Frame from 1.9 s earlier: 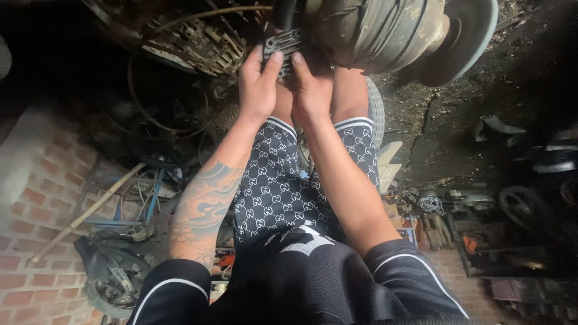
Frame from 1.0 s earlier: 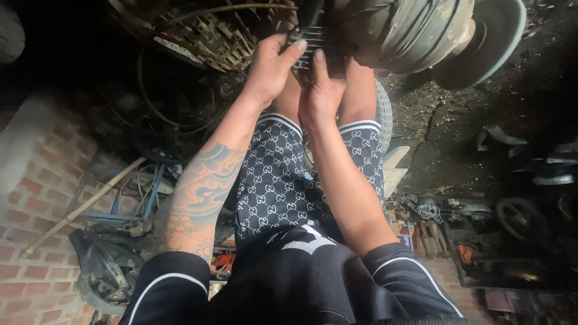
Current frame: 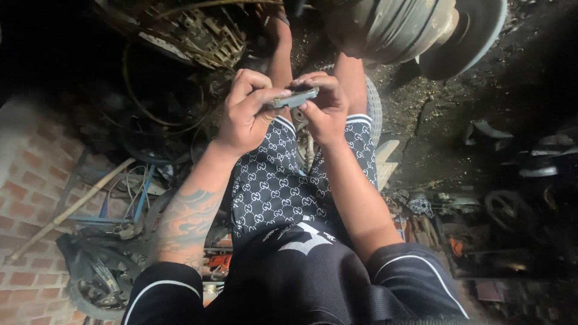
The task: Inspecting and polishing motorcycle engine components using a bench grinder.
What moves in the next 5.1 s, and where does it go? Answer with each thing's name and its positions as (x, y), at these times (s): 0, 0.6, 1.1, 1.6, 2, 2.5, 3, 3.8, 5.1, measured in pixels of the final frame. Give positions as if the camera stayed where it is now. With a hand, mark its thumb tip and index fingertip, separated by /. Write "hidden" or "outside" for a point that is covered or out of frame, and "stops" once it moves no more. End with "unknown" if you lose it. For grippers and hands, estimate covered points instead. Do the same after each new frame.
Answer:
finned metal engine cover: (294, 97) (286, 66) (278, 42) (292, 36) (301, 35) (296, 35) (297, 103) (294, 33) (311, 52)
left hand: (285, 107)/(291, 93) (286, 65)/(277, 48) (280, 37)/(278, 33) (292, 43)/(288, 43) (299, 42)/(302, 45) (291, 34)/(294, 37) (287, 107)/(287, 96) (288, 32)/(286, 24) (314, 44)/(277, 19)
right hand: (299, 101)/(309, 84) (290, 80)/(293, 72) (289, 51)/(291, 64) (304, 45)/(304, 52) (312, 47)/(309, 58) (297, 53)/(296, 47) (292, 109)/(301, 94) (305, 41)/(310, 30) (315, 74)/(319, 60)

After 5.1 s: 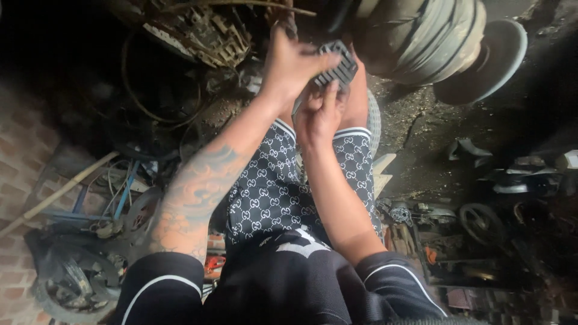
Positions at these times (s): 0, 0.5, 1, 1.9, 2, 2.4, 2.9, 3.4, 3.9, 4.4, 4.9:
finned metal engine cover: (333, 65) (311, 68) (307, 50) (321, 50) (324, 50) (326, 49) (302, 102) (305, 53) (315, 52) (303, 107) (307, 102)
left hand: (341, 59)/(303, 30) (315, 76)/(312, 62) (306, 51)/(302, 40) (330, 48)/(328, 42) (332, 47)/(330, 42) (334, 50)/(329, 47) (305, 108)/(295, 95) (309, 49)/(303, 44) (324, 50)/(320, 47) (311, 115)/(296, 102) (315, 106)/(306, 95)
right hand: (335, 86)/(339, 74) (320, 76)/(323, 63) (319, 55)/(315, 51) (339, 56)/(334, 66) (341, 56)/(335, 69) (340, 61)/(330, 60) (311, 108)/(314, 96) (320, 49)/(315, 59) (334, 53)/(330, 62) (315, 115)/(315, 100) (309, 108)/(311, 98)

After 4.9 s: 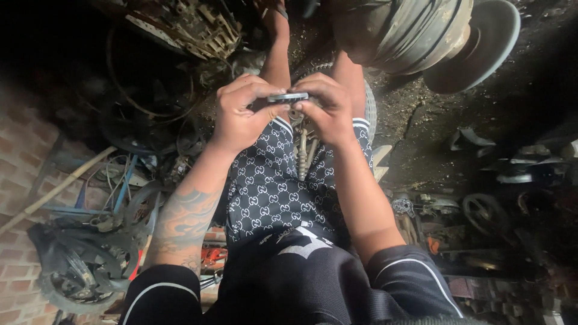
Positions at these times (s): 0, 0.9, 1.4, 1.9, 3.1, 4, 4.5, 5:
finned metal engine cover: (288, 97) (287, 39) (293, 37) (294, 85) (310, 127) (298, 118) (284, 128) (303, 132)
left hand: (295, 102)/(285, 91) (294, 48)/(289, 39) (305, 43)/(299, 39) (301, 90)/(293, 81) (303, 158)/(295, 136) (295, 135)/(294, 132) (225, 133)/(242, 136) (261, 140)/(256, 132)
right hand: (292, 104)/(293, 93) (305, 50)/(310, 37) (315, 49)/(318, 39) (302, 91)/(304, 78) (322, 160)/(316, 87) (302, 151)/(306, 85) (291, 169)/(288, 97) (318, 165)/(304, 100)

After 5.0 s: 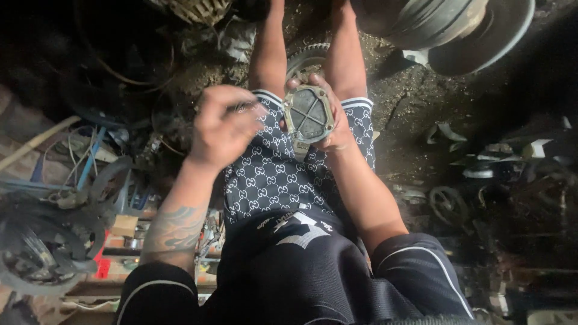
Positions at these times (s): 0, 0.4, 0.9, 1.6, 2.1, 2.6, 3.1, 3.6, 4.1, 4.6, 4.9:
finned metal engine cover: (308, 115) (297, 119) (288, 104) (287, 105) (294, 85) (309, 12) (312, 2) (310, 4) (301, 10) (300, 8) (297, 18)
left hand: (266, 119)/(264, 110) (283, 133)/(285, 131) (279, 107)/(269, 105) (264, 102)/(277, 91) (285, 101)/(288, 74) (310, 7)/(310, 11) outside outside outside outside (281, 12)/(278, 15)
right hand: (322, 150)/(311, 80) (314, 150)/(296, 87) (310, 98)/(284, 98) (308, 106)/(296, 103) (313, 81)/(302, 85) (327, 13)/(317, 27) (327, 1)/(325, 9) outside/(323, 2) (316, 6)/(316, 6) outside/(317, 3) (315, 15)/(315, 15)

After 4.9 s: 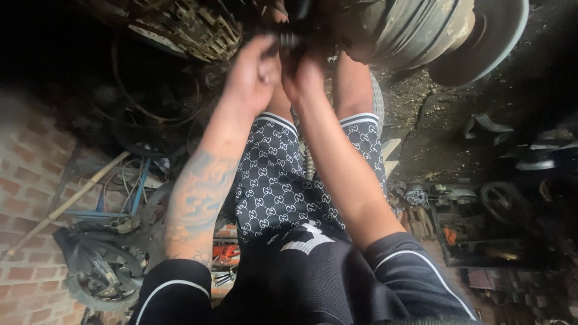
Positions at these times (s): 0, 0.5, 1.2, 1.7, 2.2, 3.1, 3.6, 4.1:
finned metal engine cover: (287, 41) (297, 126) (300, 222) (275, 289) (221, 257) (542, 248) outside outside
left hand: (270, 39)/(268, 41) (285, 151)/(289, 134) (274, 244)/(288, 219) (282, 301)/(282, 283) (223, 261)/(223, 246) (533, 266)/(547, 228) outside outside
right hand: (306, 33)/(305, 34) (329, 122)/(323, 95) (318, 237)/(318, 197) (326, 316)/(343, 298) (382, 242)/(391, 235) (490, 229)/(487, 217) outside outside

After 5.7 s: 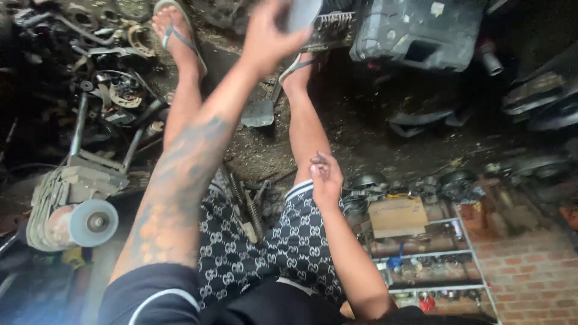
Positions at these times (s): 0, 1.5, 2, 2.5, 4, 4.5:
round silver metal cap: hidden outside outside outside (67, 254) (68, 204)
right hand: (313, 166)/(320, 154) outside outside outside (75, 254)/(80, 249) (70, 209)/(73, 210)

